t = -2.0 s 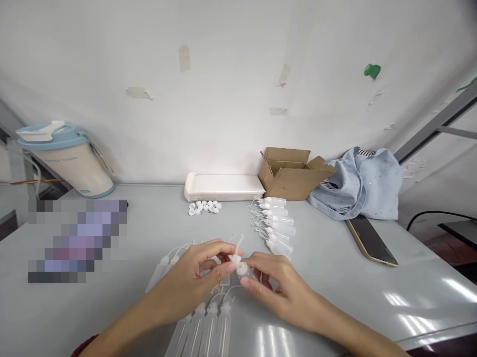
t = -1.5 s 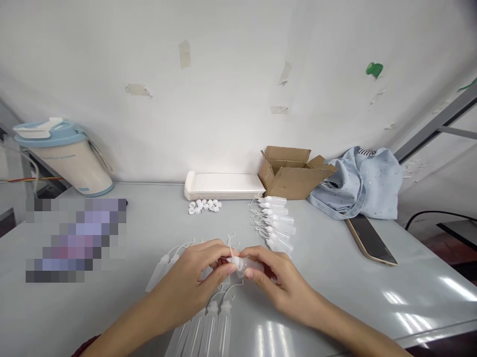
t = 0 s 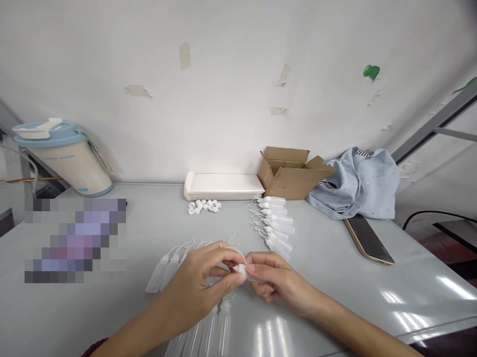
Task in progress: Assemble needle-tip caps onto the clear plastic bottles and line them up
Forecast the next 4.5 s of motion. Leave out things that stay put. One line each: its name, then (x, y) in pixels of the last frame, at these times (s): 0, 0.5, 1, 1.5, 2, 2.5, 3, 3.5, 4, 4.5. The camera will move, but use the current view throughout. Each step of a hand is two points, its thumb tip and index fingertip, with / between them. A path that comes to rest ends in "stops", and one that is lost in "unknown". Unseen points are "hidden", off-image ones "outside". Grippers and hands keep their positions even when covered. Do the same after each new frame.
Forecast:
clear plastic bottle with tether: (252, 274) (253, 274) (254, 275) (253, 265) (252, 265) (250, 261) (252, 266) (249, 266) (290, 214) (287, 215)
white needle-tip cap: (239, 270) (240, 270) (242, 272) (237, 266) (238, 264) (238, 261) (239, 268) (238, 268) (279, 211) (276, 211)
left hand: (240, 270)/(248, 272) (239, 273)/(244, 274) (237, 275)/(241, 284) (235, 254)/(226, 290) (234, 265)/(233, 279) (236, 266)/(237, 271) (239, 264)/(227, 297) (237, 269)/(232, 284) (188, 217)/(195, 211) (189, 219)/(194, 217)
right hand: (245, 264)/(255, 280) (245, 262)/(259, 279) (246, 264)/(257, 281) (247, 267)/(240, 261) (251, 261)/(244, 272) (252, 253)/(248, 268) (253, 268)/(242, 263) (252, 252)/(247, 271) (286, 211)/(282, 209) (283, 214)/(279, 209)

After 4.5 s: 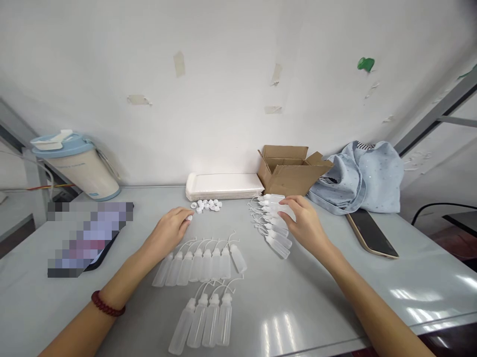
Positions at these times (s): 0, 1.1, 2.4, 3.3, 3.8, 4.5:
clear plastic bottle with tether: (238, 258) (239, 252) (242, 260) (244, 270) (239, 266) (238, 268)
white needle-tip cap: (189, 217) (220, 246) (234, 259) (236, 268) (234, 264) (233, 268)
left hand: (191, 218)/(196, 217) (226, 247)/(227, 247) (232, 260)/(243, 262) (242, 273)/(238, 277) (240, 258)/(231, 280) (241, 261)/(237, 275)
right hand: (281, 211)/(278, 206) (242, 254)/(248, 261) (245, 241)/(247, 258) (241, 257)/(259, 279) (241, 258)/(248, 278) (239, 261)/(243, 279)

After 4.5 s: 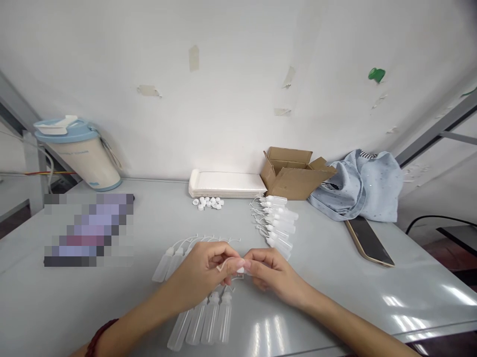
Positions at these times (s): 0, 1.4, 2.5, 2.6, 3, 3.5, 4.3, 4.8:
clear plastic bottle with tether: (250, 267) (253, 259) (251, 265) (252, 264) (254, 263) (273, 229) (287, 230) (288, 237)
white needle-tip cap: (240, 267) (239, 260) (241, 265) (242, 264) (245, 264) (262, 226) (276, 227) (278, 231)
white needle-tip cap: hidden hidden hidden hidden hidden (198, 203) (206, 216) (207, 224)
left hand: (246, 260)/(240, 274) (235, 251)/(230, 276) (241, 263)/(232, 285) (240, 264)/(232, 284) (239, 268)/(241, 276) (208, 219)/(213, 220) (202, 214)/(209, 214) (208, 225)/(213, 226)
right hand: (243, 260)/(246, 278) (248, 255)/(244, 260) (249, 253)/(249, 264) (250, 250)/(250, 263) (248, 240)/(253, 257) (270, 224)/(271, 230) (285, 231)/(288, 230) (239, 300)/(267, 319)

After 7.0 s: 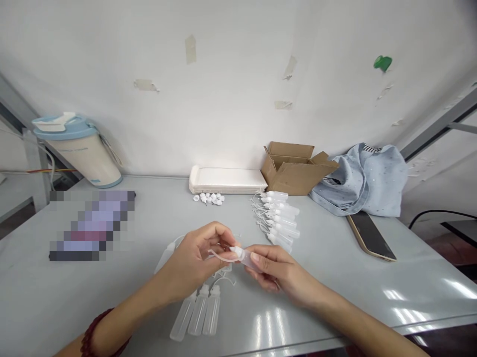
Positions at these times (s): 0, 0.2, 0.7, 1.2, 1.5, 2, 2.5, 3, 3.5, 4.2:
clear plastic bottle with tether: (250, 261) (253, 261) (249, 257) (255, 265) (255, 265) (255, 268) (257, 269) (258, 272) (251, 258) (252, 257)
white needle-tip cap: (236, 251) (240, 256) (237, 254) (240, 261) (241, 262) (240, 264) (241, 263) (244, 269) (240, 258) (240, 258)
left hand: (236, 253)/(234, 250) (237, 259)/(230, 267) (241, 255)/(241, 259) (237, 262)/(241, 273) (238, 263)/(242, 270) (240, 267)/(236, 279) (243, 264)/(240, 285) (246, 270)/(237, 290) (243, 257)/(234, 284) (242, 259)/(227, 286)
right hand: (250, 254)/(255, 275) (250, 246)/(258, 266) (243, 254)/(245, 264) (245, 252)/(254, 274) (244, 253)/(251, 273) (244, 255)/(252, 279) (247, 253)/(252, 282) (248, 253)/(254, 284) (253, 251)/(249, 263) (254, 259)/(245, 255)

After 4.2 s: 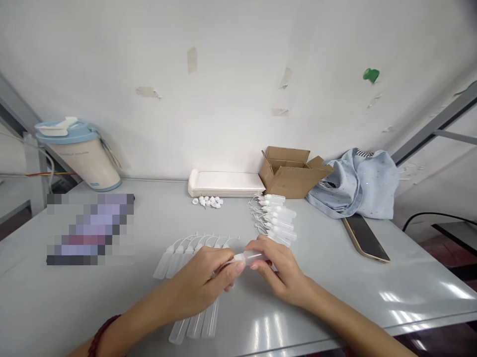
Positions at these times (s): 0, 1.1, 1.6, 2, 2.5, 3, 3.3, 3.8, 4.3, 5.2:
clear plastic bottle with tether: (250, 258) (251, 257) (250, 266) (254, 270) (284, 217) (282, 218) (287, 220) stops
clear plastic bottle with tether: hidden hidden hidden hidden (225, 259) (225, 259) (225, 259) (227, 259) (239, 256) (248, 244)
white needle-tip cap: (238, 259) (238, 257) (240, 268) (245, 272) (274, 214) (271, 216) (274, 216) (274, 216) (274, 216) hidden
white needle-tip cap: hidden (197, 201) (197, 201) (197, 201) (197, 201) (194, 205) (192, 207) (189, 210) (187, 216) (232, 239)
left hand: (240, 261)/(226, 288) (242, 257)/(232, 286) (245, 271)/(230, 293) (247, 276)/(238, 286) (200, 214)/(204, 210) (192, 210)/(200, 202) (192, 210)/(199, 200) (192, 211)/(194, 211) (189, 217)/(191, 209) (232, 239)/(232, 236)
right hand: (252, 261)/(243, 257) (251, 266)/(243, 255) (250, 251)/(260, 275) (246, 253)/(262, 274) (279, 214)/(278, 210) (280, 218)/(281, 215) (255, 238)/(246, 231) (233, 266)/(226, 264) (237, 261)/(243, 260) (250, 240)/(244, 256)

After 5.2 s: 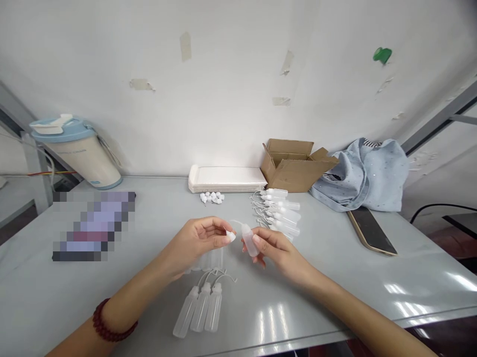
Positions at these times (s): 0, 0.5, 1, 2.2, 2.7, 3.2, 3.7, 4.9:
clear plastic bottle with tether: (250, 240) (246, 249) (246, 252) (252, 253) (251, 256) (251, 257) (254, 258) (251, 252)
white needle-tip cap: (231, 236) (233, 239) (235, 251) (238, 250) (239, 254) (239, 255) (242, 257) (243, 249)
left hand: (233, 235)/(233, 232) (236, 241)/(237, 239) (237, 248)/(235, 257) (238, 252)/(238, 261) (242, 253)/(233, 277) (245, 260)/(245, 261) (241, 258)/(242, 271) (238, 251)/(235, 266)
right hand: (251, 236)/(246, 251) (247, 240)/(245, 261) (248, 247)/(245, 249) (249, 235)/(251, 245) (251, 237)/(249, 248) (248, 234)/(250, 247) (247, 233)/(249, 245) (249, 242)/(249, 258)

